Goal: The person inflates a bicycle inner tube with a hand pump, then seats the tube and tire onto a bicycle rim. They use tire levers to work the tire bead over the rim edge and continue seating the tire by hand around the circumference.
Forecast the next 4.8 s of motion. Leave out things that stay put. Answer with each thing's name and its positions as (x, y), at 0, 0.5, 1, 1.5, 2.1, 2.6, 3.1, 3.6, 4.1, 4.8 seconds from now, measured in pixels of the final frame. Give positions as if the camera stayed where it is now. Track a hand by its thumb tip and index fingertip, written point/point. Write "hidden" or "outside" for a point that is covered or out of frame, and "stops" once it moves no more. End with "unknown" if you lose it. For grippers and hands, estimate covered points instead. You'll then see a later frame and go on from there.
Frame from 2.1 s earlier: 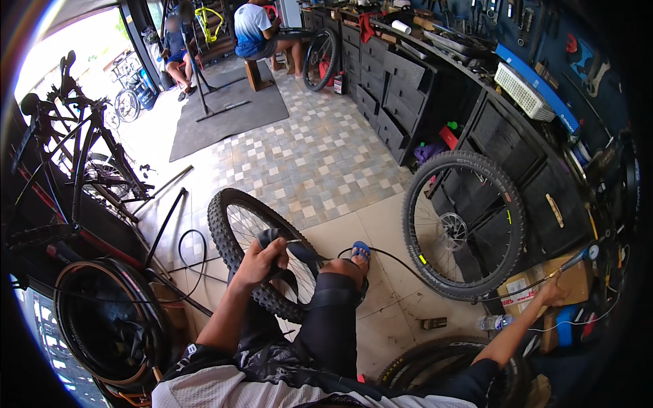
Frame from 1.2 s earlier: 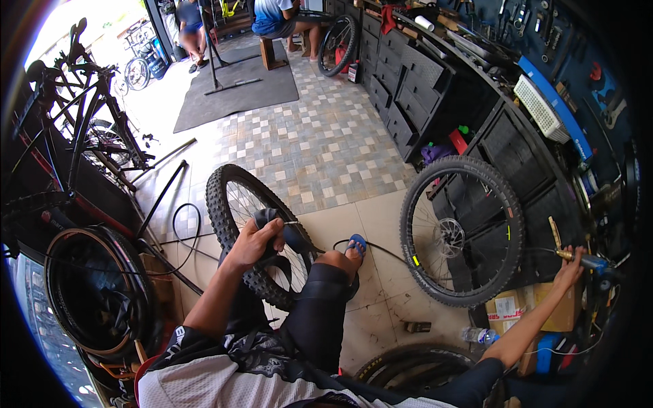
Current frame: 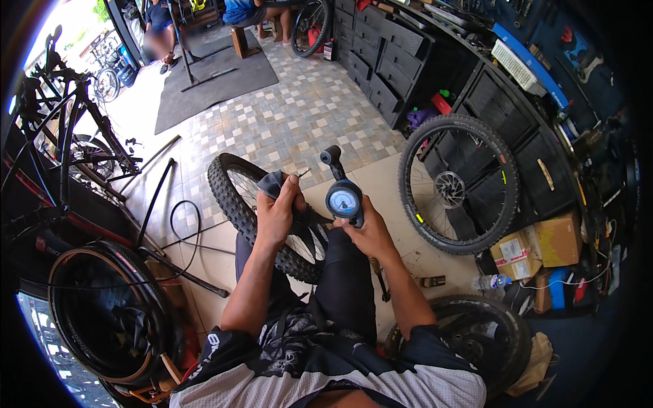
black inner tube: (280, 192) (285, 187) (285, 186) (282, 186) (282, 187) (285, 184) (289, 182) (296, 178) (314, 190) (375, 144)
blue tire inflator with gauge: (344, 198) (338, 205) (336, 206) (331, 206) (332, 207) (334, 207) (335, 206) (340, 202) (344, 200) (371, 178)
left hand: (292, 174)/(297, 194) (304, 173)/(302, 194) (303, 173)/(301, 192) (300, 173)/(297, 190) (301, 174)/(297, 192) (303, 175)/(299, 192) (305, 171)/(303, 191) (311, 168)/(306, 185) (314, 166)/(307, 182) (337, 137)/(321, 151)
right hand: (342, 223)/(350, 201) (340, 233)/(351, 204) (340, 231)/(352, 206) (340, 232)/(352, 206) (342, 232)/(353, 207) (344, 229)/(355, 204) (346, 229)/(357, 202) (348, 226)/(360, 201) (351, 226)/(362, 202) (362, 204)/(379, 181)

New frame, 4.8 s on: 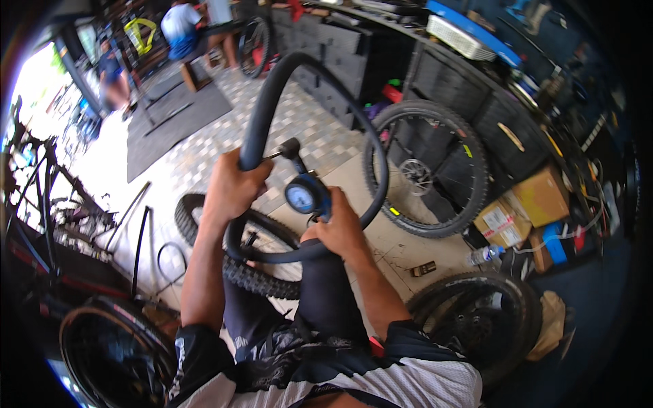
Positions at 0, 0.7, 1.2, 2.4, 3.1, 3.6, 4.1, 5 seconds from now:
black inner tube: (306, 158) (249, 177) (226, 208) (263, 189) (265, 186) (264, 184) (268, 189) (315, 189)
blue tire inflator with gauge: (305, 194) (528, 136) (543, 153) (530, 157) stops
left hand: (268, 161)/(257, 177) (124, 153)/(131, 150) (111, 143)/(119, 147) (270, 173)/(256, 169) (280, 183)/(264, 179) (279, 185)/(264, 180) (286, 184)/(272, 180) (179, 222)/(196, 223)
right hand: (318, 216)/(329, 190) (512, 137)/(516, 142) (535, 148)/(545, 156) (280, 168)/(276, 164) (286, 181)/(281, 175) (285, 182)/(280, 178) (302, 176)/(288, 178) (336, 145)/(332, 133)

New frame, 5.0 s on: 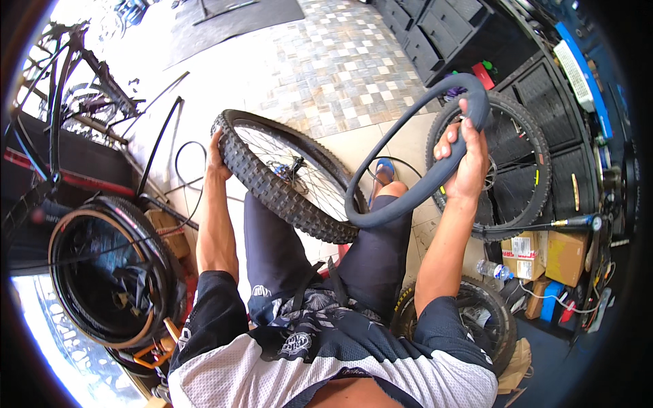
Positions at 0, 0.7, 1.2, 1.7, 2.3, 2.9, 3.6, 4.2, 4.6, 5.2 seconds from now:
black inner tube: (420, 153) (423, 162) (407, 156) (416, 157) (453, 146) (426, 31) (379, 124) (313, 167) (306, 159) (305, 159)
bicycle wheel with knobby tire: (290, 174) (298, 79) (288, 152) (296, 139) (301, 128) (285, 140) (300, 150) (299, 172) stops
left hand: (219, 127)/(239, 131) (296, 106)/(293, 101) (239, 97)/(248, 105) (299, 68)/(284, 76) (310, 148)/(256, 118) (268, 149)/(238, 118) (299, 166)/(296, 155) (296, 201)/(291, 190) stops
right hand: (469, 121)/(462, 103) (440, 157)/(439, 140) (419, 148)/(417, 135) (429, 154)/(428, 141) (484, 109)/(477, 92) (409, 17)/(415, 4) (352, 109)/(358, 95) (339, 205)/(337, 192) (341, 179)/(343, 172) (333, 188)/(331, 179)

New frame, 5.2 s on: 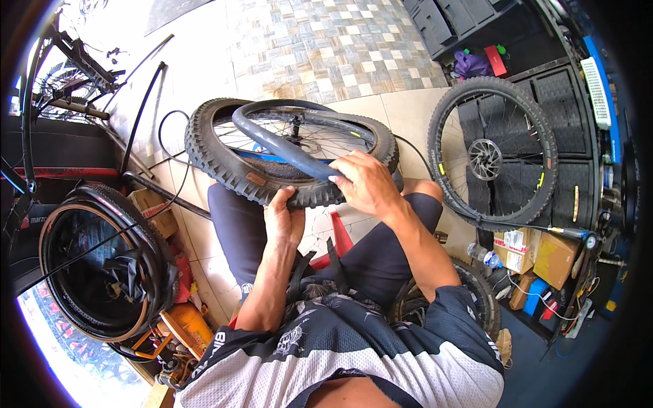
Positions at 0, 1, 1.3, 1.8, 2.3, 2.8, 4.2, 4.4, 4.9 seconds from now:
black inner tube: (304, 145) (297, 157) (298, 158) (298, 158) (301, 156) (310, 162) (319, 179) (318, 175) (297, 173)
bicycle wheel with knobby tire: (292, 147) (284, 162) (285, 162) (284, 161) (285, 160) (292, 162) (299, 182) (298, 177) (297, 177)
left hand: (290, 188)/(285, 175) (273, 226)/(271, 212) (273, 227)/(272, 215) (273, 228)/(272, 215) (272, 227)/(271, 215) (272, 215)/(270, 198) (261, 144)/(241, 125) (244, 151)/(238, 130) (199, 149)/(187, 134)
right hand: (336, 179)/(334, 168) (309, 218)/(305, 205) (308, 219)/(305, 210) (308, 219)/(308, 206) (299, 216)/(305, 198) (388, 198)/(381, 165) (384, 183)/(379, 170) (394, 194)/(383, 182) (353, 204)/(349, 193)

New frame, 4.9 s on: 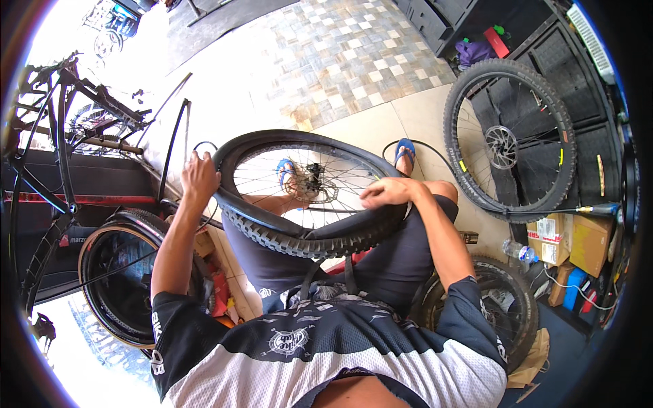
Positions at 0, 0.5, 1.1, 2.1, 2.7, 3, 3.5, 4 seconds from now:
black inner tube: (308, 186) (320, 178) (360, 142) (352, 193) (351, 192) (348, 194) (340, 207) (336, 199)
bicycle wheel with knobby tire: (309, 189) (310, 185) (358, 145) (347, 196) (349, 197) (346, 199) (337, 210) (340, 202)
left hand: (220, 172)/(209, 161) (291, 245)/(273, 220) (311, 253)/(304, 216) (309, 279)/(304, 253) (303, 288)/(295, 265) (302, 298)/(302, 277) (319, 319)/(310, 302) (329, 308)/(322, 289)
right hand: (364, 209)/(363, 200) (342, 204)/(351, 206) (388, 168)/(400, 171) (342, 272)/(341, 247) (329, 264)/(337, 250) (324, 278)/(327, 268) (370, 293)/(374, 272) (386, 237)/(387, 224)

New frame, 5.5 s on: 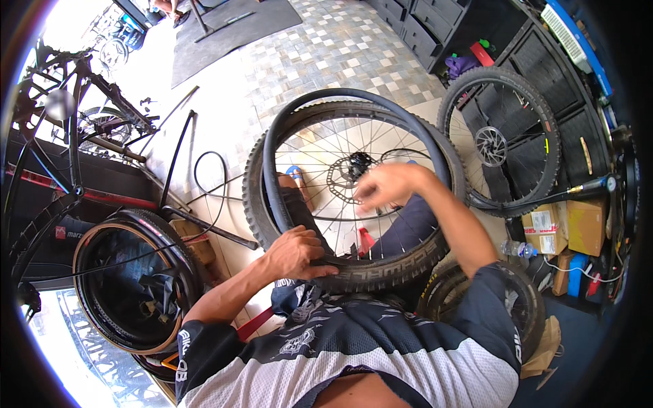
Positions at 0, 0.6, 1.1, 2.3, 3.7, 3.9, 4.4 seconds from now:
black inner tube: (355, 178) (348, 168) (355, 167) (340, 161) (351, 178) (350, 175) (350, 164)
bicycle wheel with knobby tire: (355, 186) (350, 176) (350, 175) (348, 167) stops
left hand: (333, 273)/(309, 262) (251, 170)/(245, 173) (255, 158)/(243, 143) (239, 175)/(233, 159) (298, 84)/(291, 79) (319, 99)/(315, 84) (312, 80)/(311, 78)
right hand: (355, 216)/(362, 202) (267, 199)/(272, 184) (281, 193)/(288, 168) (319, 87)/(318, 60) (386, 107)/(389, 96) (387, 116)/(389, 106) (380, 93)/(389, 92)

